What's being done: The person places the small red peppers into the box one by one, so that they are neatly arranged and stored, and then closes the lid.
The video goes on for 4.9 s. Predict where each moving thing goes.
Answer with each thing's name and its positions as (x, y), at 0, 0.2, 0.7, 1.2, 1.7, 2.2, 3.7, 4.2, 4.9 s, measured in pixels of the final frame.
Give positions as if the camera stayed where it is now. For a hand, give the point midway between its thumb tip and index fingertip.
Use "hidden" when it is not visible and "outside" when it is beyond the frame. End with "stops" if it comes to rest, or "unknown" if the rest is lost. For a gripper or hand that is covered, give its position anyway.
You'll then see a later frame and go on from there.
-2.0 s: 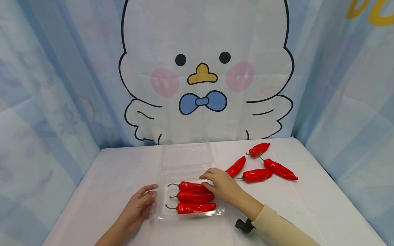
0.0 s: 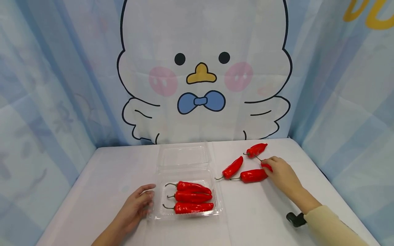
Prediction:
long red pepper: (271, 167) (271, 167) (277, 169) (275, 169) (276, 170) (276, 169) (279, 169) (278, 168) (269, 166)
right hand: (263, 166) (270, 166) (276, 168) (276, 168) (278, 170) (277, 169) (280, 168) (280, 168) (272, 165)

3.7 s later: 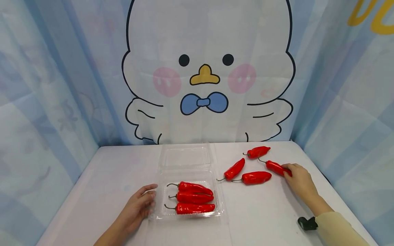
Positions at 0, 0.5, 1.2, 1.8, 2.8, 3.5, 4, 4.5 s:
long red pepper: (281, 171) (280, 170) (272, 167) (260, 166) (245, 171) (232, 176) (221, 182) (205, 190)
right hand: (282, 170) (282, 170) (274, 167) (263, 167) (249, 171) (236, 175) (224, 181) (210, 188)

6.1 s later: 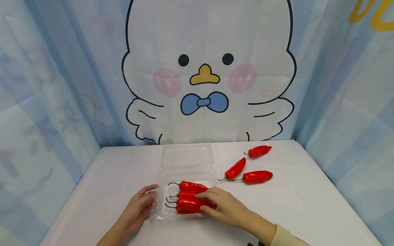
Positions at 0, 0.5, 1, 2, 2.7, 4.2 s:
plump red pepper: (257, 177) (257, 177) (257, 177) (255, 177) (259, 182) (250, 179)
right hand: (199, 202) (205, 199) (221, 191) (251, 173) (256, 180) (251, 176)

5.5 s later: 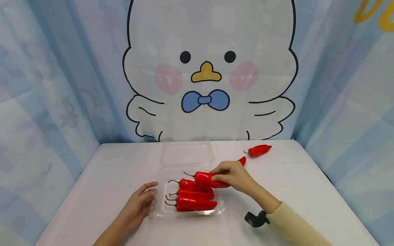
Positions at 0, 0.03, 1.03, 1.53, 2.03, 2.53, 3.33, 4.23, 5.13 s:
plump red pepper: (212, 180) (210, 180) (195, 194) stops
curved red pepper: (241, 162) (241, 162) (241, 162) (241, 162) (241, 162) (241, 162) (234, 170) (236, 170) (239, 172)
right hand: (212, 175) (211, 176) (194, 188) (197, 185) (207, 180) (217, 176) (231, 169) (233, 168) (238, 170)

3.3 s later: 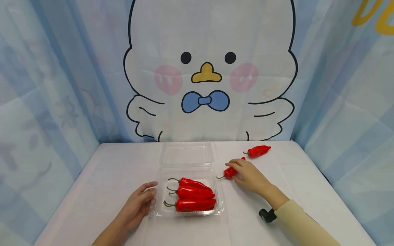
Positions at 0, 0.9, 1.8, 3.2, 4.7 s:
curved red pepper: (234, 170) (236, 170) (239, 172) (231, 164) (200, 177)
right hand: (230, 170) (232, 168) (237, 170) (229, 159) (197, 171)

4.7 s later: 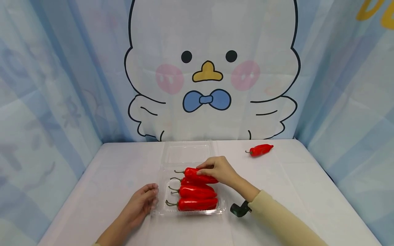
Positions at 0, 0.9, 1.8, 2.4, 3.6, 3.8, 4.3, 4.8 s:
right hand: (198, 171) (195, 178) (206, 166) (227, 154) (260, 148) (259, 149) (256, 152) (259, 153)

